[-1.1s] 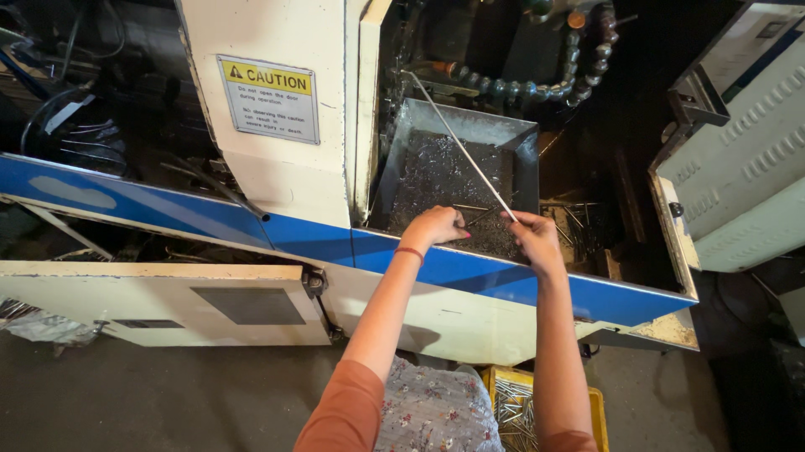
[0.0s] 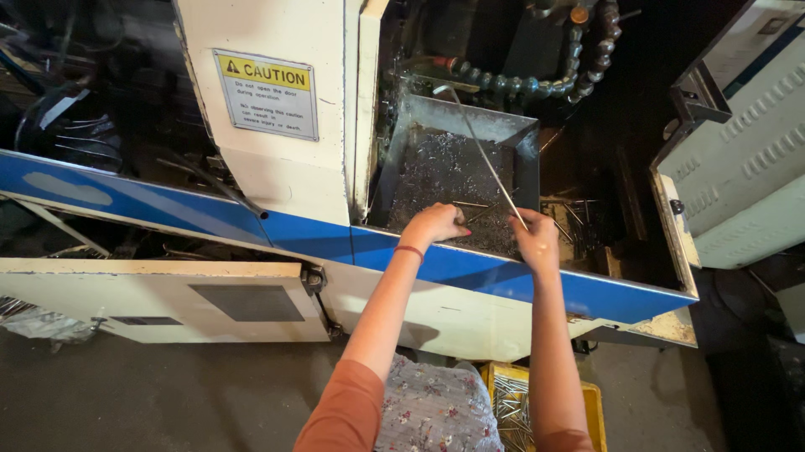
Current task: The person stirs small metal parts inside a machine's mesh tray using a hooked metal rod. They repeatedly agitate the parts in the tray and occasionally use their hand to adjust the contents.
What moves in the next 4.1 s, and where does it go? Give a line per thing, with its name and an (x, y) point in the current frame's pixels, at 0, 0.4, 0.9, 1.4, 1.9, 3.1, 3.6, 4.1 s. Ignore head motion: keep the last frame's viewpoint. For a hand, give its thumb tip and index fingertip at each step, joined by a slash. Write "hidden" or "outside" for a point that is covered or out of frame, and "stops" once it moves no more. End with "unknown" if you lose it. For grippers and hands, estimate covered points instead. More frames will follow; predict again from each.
hooked metal rod: (485, 158) (478, 181) (478, 186) (475, 186) (472, 184) (464, 183) stops

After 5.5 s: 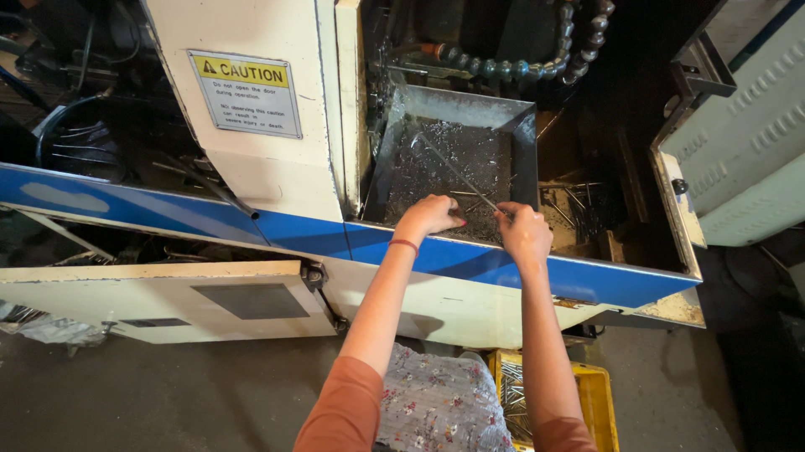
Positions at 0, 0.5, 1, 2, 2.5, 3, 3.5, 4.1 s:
hooked metal rod: (460, 176) (459, 173) (460, 177) (456, 171) (456, 173) (456, 171) (456, 173) (522, 115)
left hand: (465, 225)/(456, 213) (464, 225)/(457, 214) (465, 226)/(457, 212) (466, 225)/(457, 212) (466, 225)/(458, 211) (465, 225)/(457, 212) (466, 225)/(457, 213) (432, 195)/(422, 210)
right hand: (496, 213)/(502, 206) (495, 213)/(502, 206) (495, 212)/(501, 206) (497, 210)/(501, 208) (497, 211)/(501, 209) (498, 210)/(501, 208) (498, 211)/(501, 209) (531, 195)/(537, 188)

